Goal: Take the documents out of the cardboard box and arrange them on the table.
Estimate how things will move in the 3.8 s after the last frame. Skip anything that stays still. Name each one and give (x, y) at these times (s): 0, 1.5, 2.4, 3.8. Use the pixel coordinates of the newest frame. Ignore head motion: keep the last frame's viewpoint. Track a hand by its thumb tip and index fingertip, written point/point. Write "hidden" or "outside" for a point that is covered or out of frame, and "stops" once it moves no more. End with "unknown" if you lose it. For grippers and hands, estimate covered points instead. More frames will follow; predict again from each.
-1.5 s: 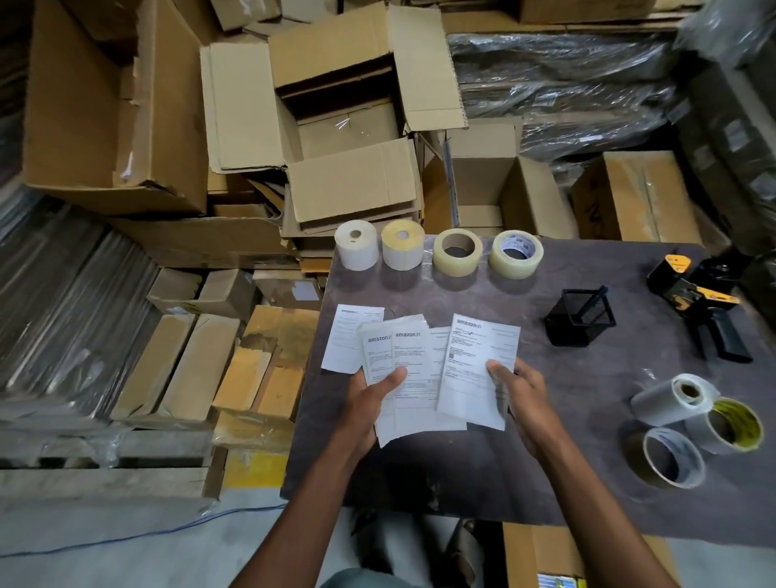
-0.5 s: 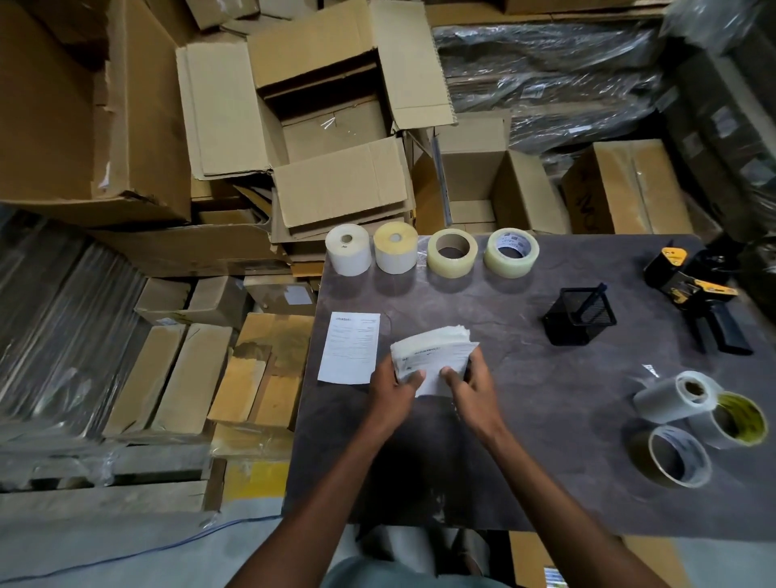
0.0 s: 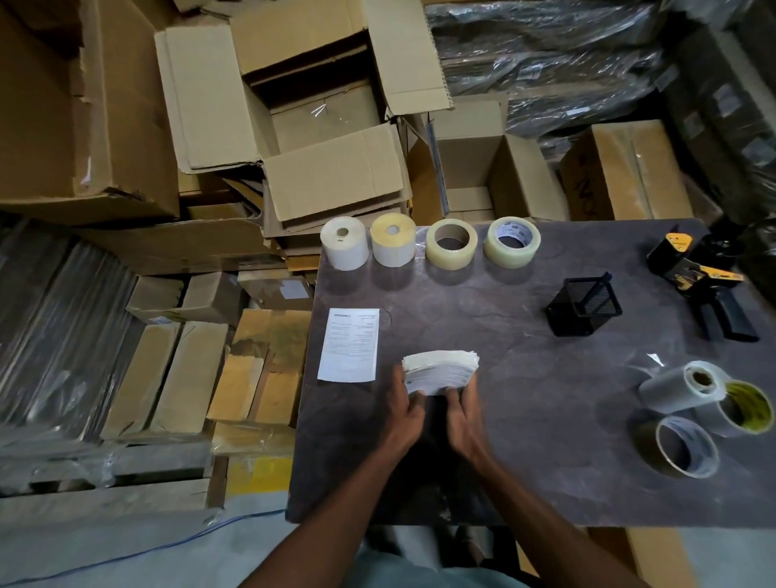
stack of printed paper documents: (439, 371) (342, 338) (339, 342) (336, 351)
left hand: (419, 395)/(394, 365) (325, 356)/(331, 342) (329, 364)/(327, 347) (335, 370)/(341, 358)
right hand: (453, 387)/(457, 363) (364, 352)/(371, 343) (371, 352)/(373, 348) (388, 365)/(385, 380)

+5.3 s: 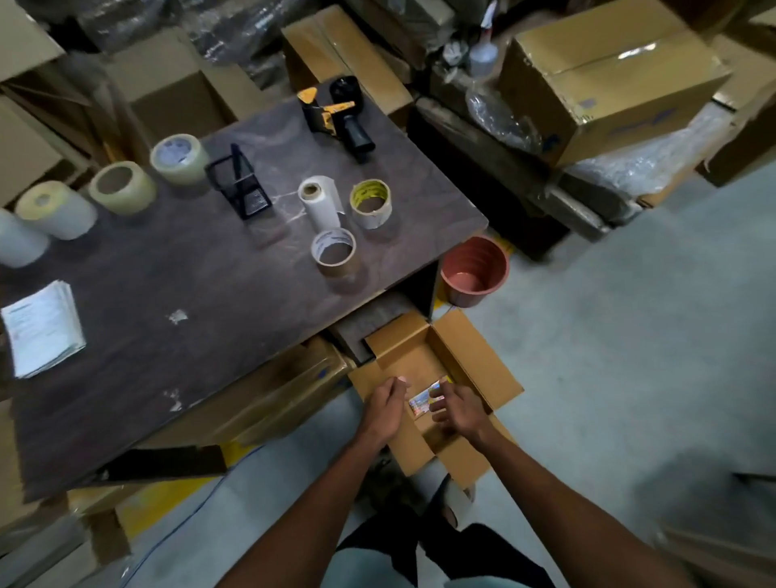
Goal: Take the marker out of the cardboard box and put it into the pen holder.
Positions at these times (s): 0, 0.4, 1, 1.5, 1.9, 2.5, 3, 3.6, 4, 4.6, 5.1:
plastic pen packet with yellow header: (427, 398) (427, 398) (427, 398) (442, 394) (441, 397) (440, 385) (447, 359) (381, 345) (316, 326) (276, 317) (256, 299)
plastic pen packet with yellow header: (422, 401) (422, 401) (441, 389) (437, 389) (435, 394) (438, 389) (432, 368) (319, 382) (216, 372) (162, 355) (162, 333)
left hand: (403, 379)/(415, 388) (430, 386)/(433, 400) (430, 391)/(434, 390) (431, 393)/(431, 386) (436, 397)/(435, 397) (438, 382)/(441, 382) (427, 361)/(431, 360) (322, 376)/(321, 369) (222, 362)/(220, 356) (167, 362)/(163, 346) (167, 343)/(155, 333)
right hand: (445, 382)/(434, 404) (451, 404)/(448, 414) (440, 398)/(442, 400) (441, 395)/(443, 400) (444, 395)/(441, 396) (453, 394)/(451, 391) (463, 371)/(457, 366) (396, 369)/(382, 363) (300, 348)/(285, 346) (238, 335)/(225, 333) (230, 301)/(212, 299)

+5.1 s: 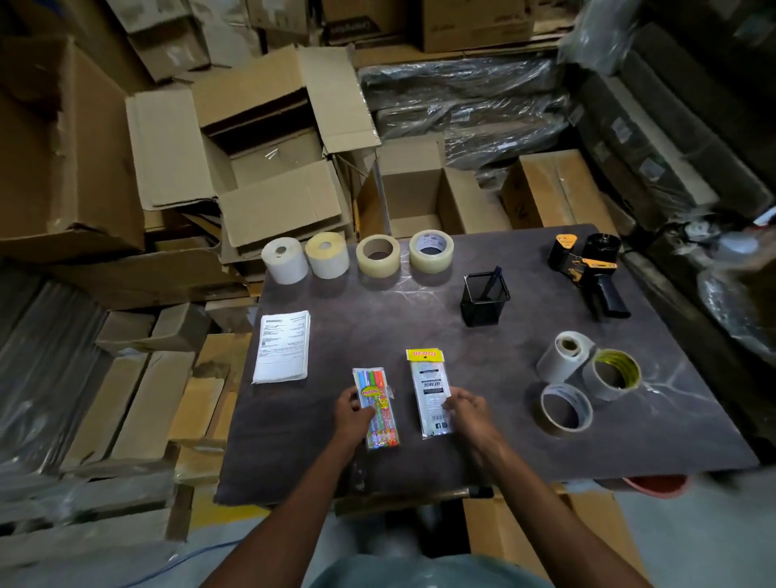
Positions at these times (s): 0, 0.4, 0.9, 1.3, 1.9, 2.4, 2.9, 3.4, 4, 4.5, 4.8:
plastic pen packet with yellow header: (429, 392) (425, 382) (399, 370) (385, 363) (387, 364) (385, 363) (376, 360) (376, 355) (409, 348) (397, 342) (393, 341)
left hand: (371, 415)/(361, 398) (375, 406)/(362, 394) (402, 376)/(405, 371) (391, 371)/(393, 365) (394, 375)/(394, 368) (395, 375)/(394, 365) (390, 369)/(387, 363) (387, 357)/(388, 350) (417, 345)/(421, 344) (391, 328)/(404, 321) (385, 328)/(393, 321)
right hand: (449, 413)/(434, 401) (441, 398)/(428, 388) (418, 385)/(406, 373) (405, 399)/(403, 379) (409, 403)/(407, 378) (412, 400)/(415, 395) (411, 398)/(411, 395) (422, 385)/(412, 392) (435, 370)/(420, 377) (436, 362)/(425, 371) (432, 360)/(423, 366)

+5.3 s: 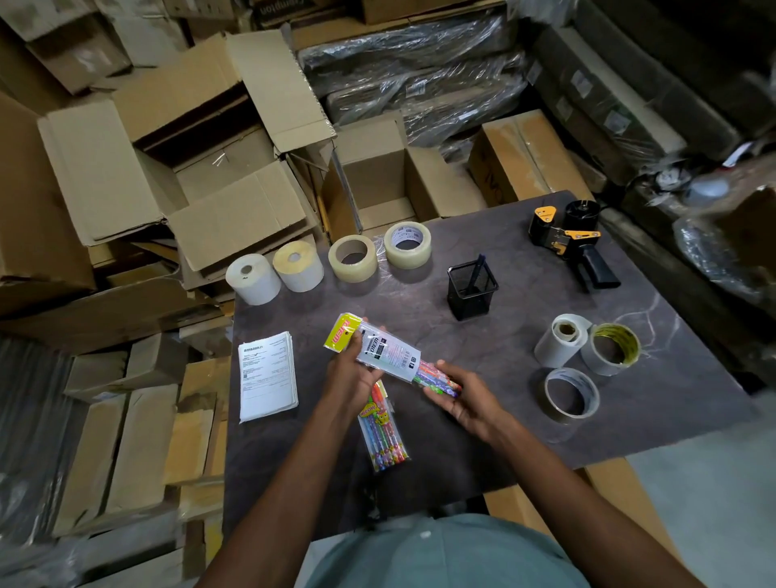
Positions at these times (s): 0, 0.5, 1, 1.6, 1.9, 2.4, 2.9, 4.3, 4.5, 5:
plastic pen packet with yellow header: (376, 348) (366, 343) (392, 356) (417, 352) stops
bunch of colored marker pens: (433, 378) (430, 367) (448, 349) (416, 343) (429, 349) (439, 364) (449, 365) (447, 359) (455, 342) (467, 333)
left hand: (364, 336)/(372, 328) (354, 336)/(354, 334) (387, 362)/(385, 350) (424, 334)/(425, 337) (430, 336)/(434, 338) (442, 344)/(450, 341) (456, 347)/(466, 345) (459, 366)/(461, 362) (466, 355)/(470, 355) (483, 351)/(479, 334)
right hand: (434, 367)/(427, 371) (449, 377)/(444, 370) (464, 365)/(462, 359) (436, 357)/(428, 351) (438, 360)/(433, 359) (444, 382)/(442, 378) (446, 395)/(450, 383) (467, 370)/(467, 343) (449, 355)/(453, 340) (458, 319)/(468, 335)

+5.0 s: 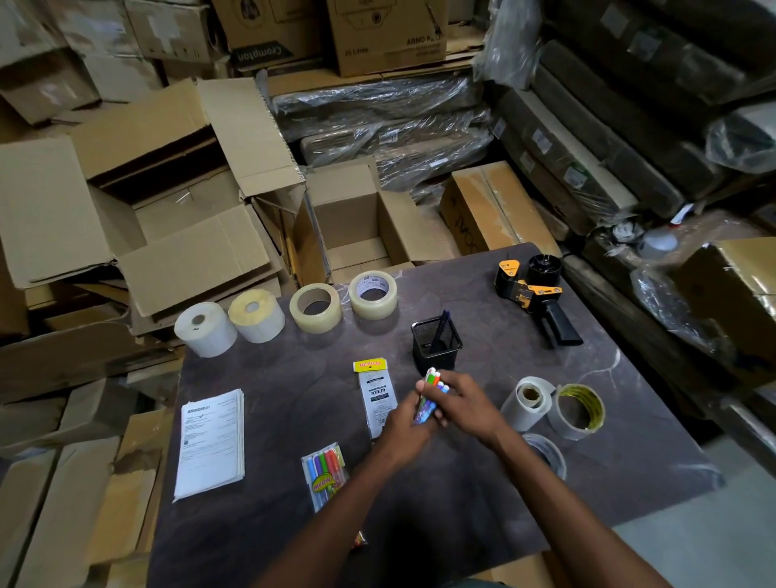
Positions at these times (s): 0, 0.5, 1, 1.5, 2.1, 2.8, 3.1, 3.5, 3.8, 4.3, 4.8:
plastic pen packet with yellow header: (329, 484) (329, 484) (329, 484) (329, 484) (329, 484) (329, 484) (329, 484) (305, 518) (293, 519) (282, 519) (289, 486)
bunch of colored marker pens: (429, 396) (459, 319) (452, 323) (441, 335) stops
left hand: (445, 419)/(441, 398) (437, 375)/(412, 334) (418, 367)/(401, 337) (417, 372)/(401, 347) (394, 384)/(387, 368) (349, 417)/(347, 402) (328, 456)/(334, 440) (344, 471)/(307, 461) (338, 464)/(303, 459) (303, 460)/(299, 456) (306, 442)/(312, 435)
right hand: (418, 385)/(428, 403) (465, 297)/(461, 305) (459, 304)/(457, 309) (466, 315)/(475, 305) (441, 321)/(450, 320) (401, 404)/(398, 410) (362, 476)/(361, 478) (353, 505)/(350, 504) (346, 518)/(340, 503) (347, 498)/(340, 495) (347, 504)/(343, 467)

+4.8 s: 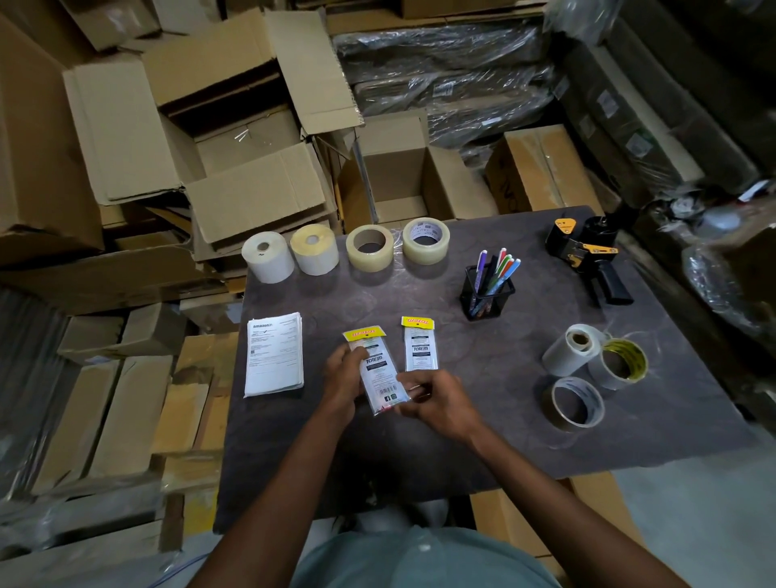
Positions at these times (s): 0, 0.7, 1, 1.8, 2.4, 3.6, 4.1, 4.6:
plastic pen packet with yellow header: (377, 370) (395, 357) (391, 352) (387, 348) (416, 339) (410, 324) (397, 320) (408, 348)
bunch of colored marker pens: hidden hidden hidden hidden hidden (448, 373) (449, 355) (474, 339)
left hand: (367, 358)/(371, 353) (404, 368)/(396, 350) (401, 361)/(394, 349) (397, 353)/(391, 344) (413, 335)/(409, 330) (399, 311)/(410, 310) (379, 306)/(386, 305) (405, 341)/(404, 334)
right hand: (402, 412)/(399, 382) (426, 386)/(425, 387) (424, 390)/(424, 386) (434, 392)/(431, 386) (442, 362)/(434, 370) (448, 358)/(437, 361) (473, 371)/(470, 363) (501, 364)/(499, 358)

